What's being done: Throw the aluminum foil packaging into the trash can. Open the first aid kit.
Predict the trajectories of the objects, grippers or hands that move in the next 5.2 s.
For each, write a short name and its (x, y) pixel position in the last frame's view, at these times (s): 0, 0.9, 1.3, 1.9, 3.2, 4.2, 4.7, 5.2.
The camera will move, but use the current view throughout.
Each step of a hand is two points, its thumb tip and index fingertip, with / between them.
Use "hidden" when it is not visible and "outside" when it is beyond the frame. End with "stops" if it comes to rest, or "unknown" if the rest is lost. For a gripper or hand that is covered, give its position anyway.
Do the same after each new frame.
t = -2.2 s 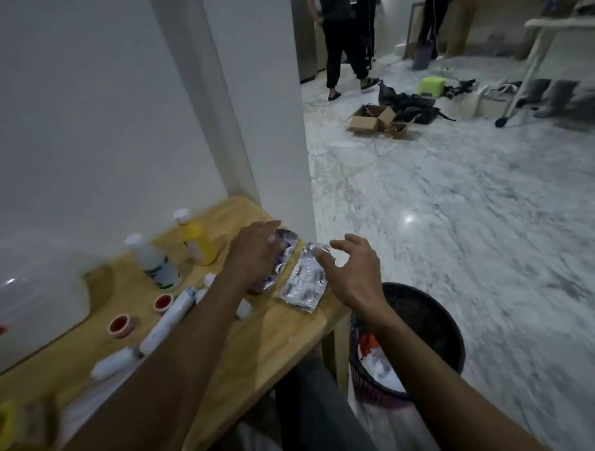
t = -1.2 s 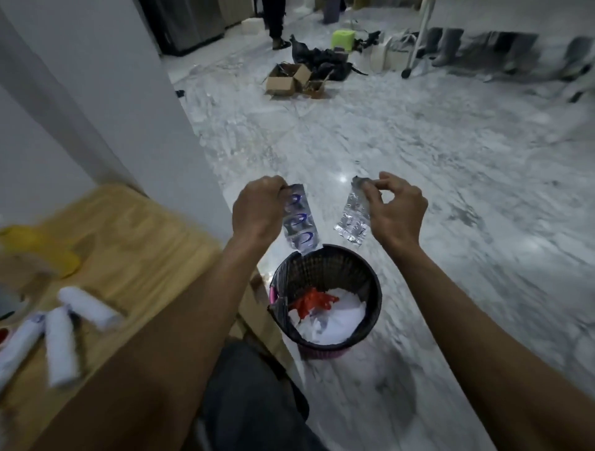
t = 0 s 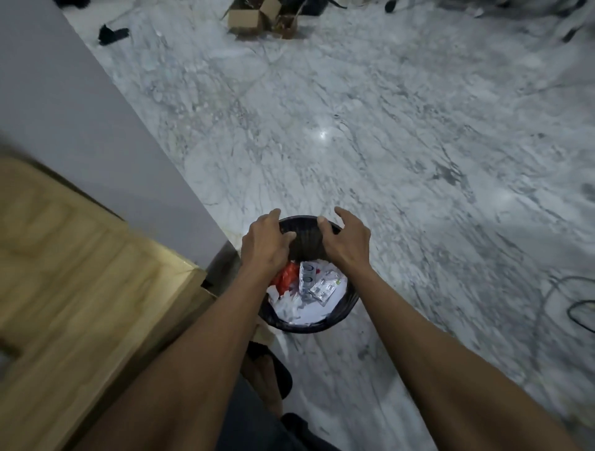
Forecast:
left hand: (293, 231)/(277, 216) outside outside unknown
right hand: (321, 217)/(336, 209) outside/(47, 146) outside unknown

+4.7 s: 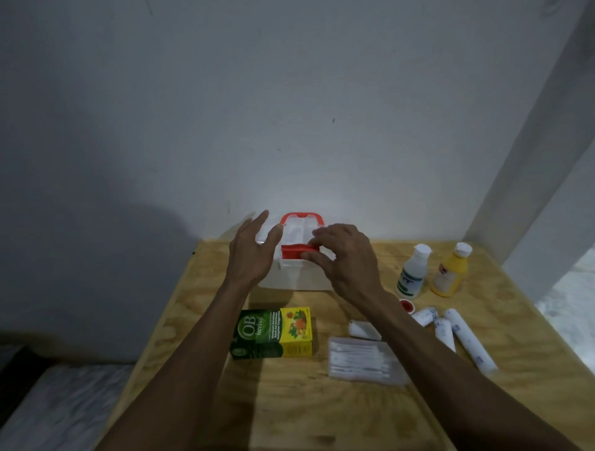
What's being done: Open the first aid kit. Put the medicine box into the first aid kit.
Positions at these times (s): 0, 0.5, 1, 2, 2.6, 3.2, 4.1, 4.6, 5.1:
clear first aid kit with red latch: (299, 249) (298, 245) (305, 237) stops
green and yellow medicine box: (272, 333) (272, 333) (272, 333) (272, 333) (272, 333) (271, 333) (327, 244) (320, 259) (314, 262)
left hand: (277, 223)/(264, 209) (259, 218)/(242, 212) (288, 244)/(267, 218) (284, 247)/(265, 224) (285, 241)/(259, 221) (285, 242)/(260, 224) (284, 244)/(262, 219) (284, 245)/(265, 219) (284, 246)/(266, 221)
right hand: (304, 251)/(312, 246) (309, 211)/(314, 205) (309, 140)/(318, 132) (308, 146)/(318, 126) (285, 315)/(292, 281) (276, 345)/(278, 304) (323, 243)/(331, 227) (317, 266)/(313, 248) (318, 238)/(314, 219)

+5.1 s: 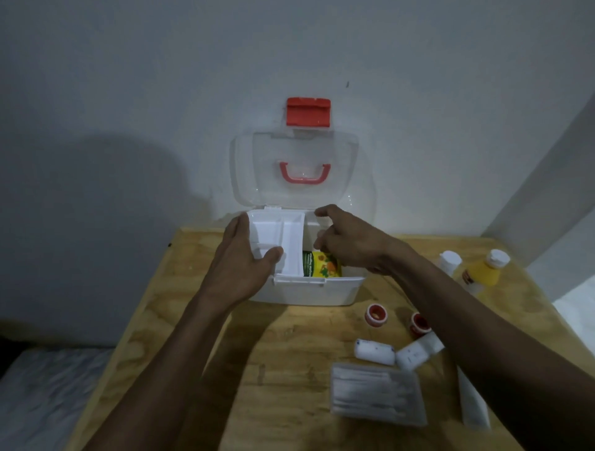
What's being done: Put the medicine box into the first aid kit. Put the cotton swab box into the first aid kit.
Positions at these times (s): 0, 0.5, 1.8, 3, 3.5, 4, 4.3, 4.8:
clear cotton swab box: (377, 394) (377, 394) (376, 395) (327, 238) (324, 244) (318, 242) (318, 240) (317, 247)
right hand: (321, 237)/(316, 211) (295, 241)/(304, 198) (384, 435)/(388, 362) (324, 255)/(321, 205) (317, 250)/(312, 214) (322, 242)/(324, 206) (320, 243)/(323, 205) (314, 237)/(313, 216)

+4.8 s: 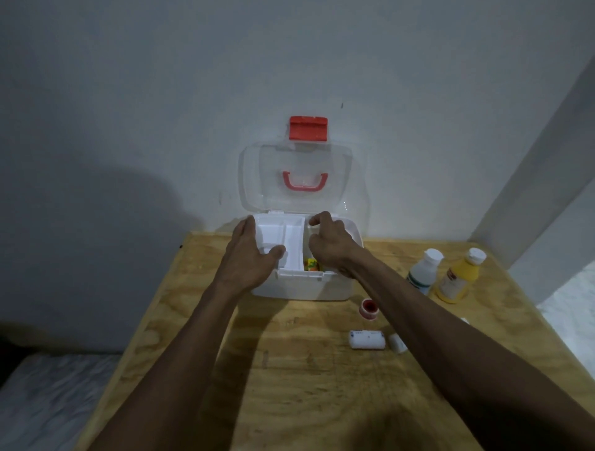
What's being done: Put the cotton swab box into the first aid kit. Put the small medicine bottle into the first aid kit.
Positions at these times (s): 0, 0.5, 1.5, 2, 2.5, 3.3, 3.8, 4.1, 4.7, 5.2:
clear cotton swab box: (316, 247) (322, 251) (334, 258) stops
small red and white jar: (369, 309) (369, 309) (369, 309) (369, 309) (369, 306) (298, 253) (257, 226) (257, 233) stops
small red and white jar: (408, 315) (408, 315) (408, 315) (408, 315) (405, 315) (357, 253) (277, 216) (273, 222) (272, 228) (273, 227)
left hand: (282, 245)/(256, 217) (282, 243)/(255, 214) (280, 242)/(251, 216) (375, 303)/(365, 290) (383, 302)/(375, 306) (310, 257)/(305, 256) (264, 223)/(258, 224) (262, 228)/(256, 229) (261, 230)/(255, 226) (260, 229)/(255, 223)
right hand: (313, 238)/(312, 220) (298, 220)/(302, 208) (356, 212)/(352, 205) (412, 311)/(420, 304) (403, 316)/(409, 313) (352, 255)/(356, 253) (270, 218)/(275, 212) (266, 222)/(272, 218) (267, 226)/(270, 220) (279, 224)/(282, 214)

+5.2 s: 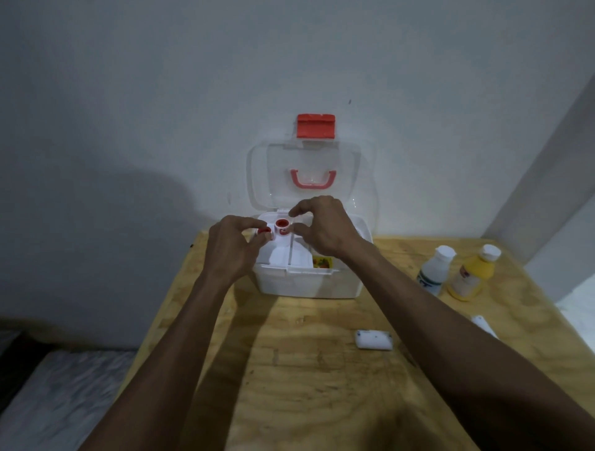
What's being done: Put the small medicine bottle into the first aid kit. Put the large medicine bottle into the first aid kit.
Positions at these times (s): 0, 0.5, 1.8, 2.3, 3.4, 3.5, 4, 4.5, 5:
white bottle with green label: (435, 271) hidden (452, 272) (353, 204) (345, 234) (346, 233) stops
yellow bottle with white cap: (474, 273) (474, 273) (484, 275) (398, 213) (354, 243) (354, 243) (357, 245) stops
long white wrapped roll: (433, 346) (433, 346) (433, 346) (433, 346) (433, 346) (433, 346) (433, 346) (433, 346) (427, 329)
left hand: (269, 228)/(265, 222) (332, 237)/(325, 219) (457, 253)/(452, 238) (353, 173)/(341, 159) (349, 220)/(349, 209) (348, 221)/(351, 209) (335, 219)/(349, 205) (385, 260)/(382, 240) (385, 349)/(377, 343)
right hand: (288, 223)/(291, 213) (402, 234)/(400, 222) (497, 252)/(502, 240) (413, 192)/(418, 177) (355, 237)/(355, 224) (355, 237)/(356, 226) (366, 241)/(364, 222) (453, 291)/(455, 282) (422, 330)/(433, 322)

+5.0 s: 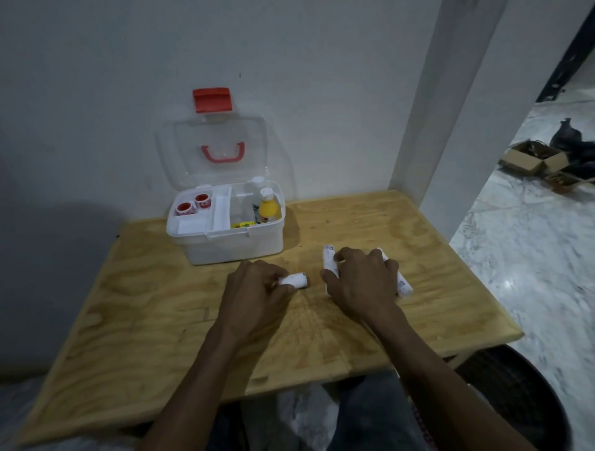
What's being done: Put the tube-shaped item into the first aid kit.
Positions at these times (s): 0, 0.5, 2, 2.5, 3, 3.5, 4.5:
short white bandage roll: (293, 281) (287, 271) (194, 221) (192, 223) (190, 224) (190, 224) hidden
long white wrapped roll: (330, 263) (322, 258) (218, 204) (219, 209) (219, 209) (219, 209) hidden
long white wrapped roll: (364, 283) (364, 283) (364, 283) (364, 283) (364, 283) (360, 277) (238, 185)
long white wrapped roll: (398, 278) (398, 278) (398, 278) (398, 278) (398, 278) (385, 271) (277, 182)
left hand: (294, 284)/(290, 282) (286, 276)/(285, 270) (189, 217)/(183, 208) (191, 205)/(184, 197) (343, 252)/(331, 236) (375, 265)/(361, 241) (238, 179)/(223, 166)
right hand: (326, 264)/(339, 258) (322, 254)/(327, 250) (213, 201)/(221, 202) (230, 187)/(235, 181) (383, 232)/(380, 224) (378, 253)/(384, 243) (278, 172)/(284, 158)

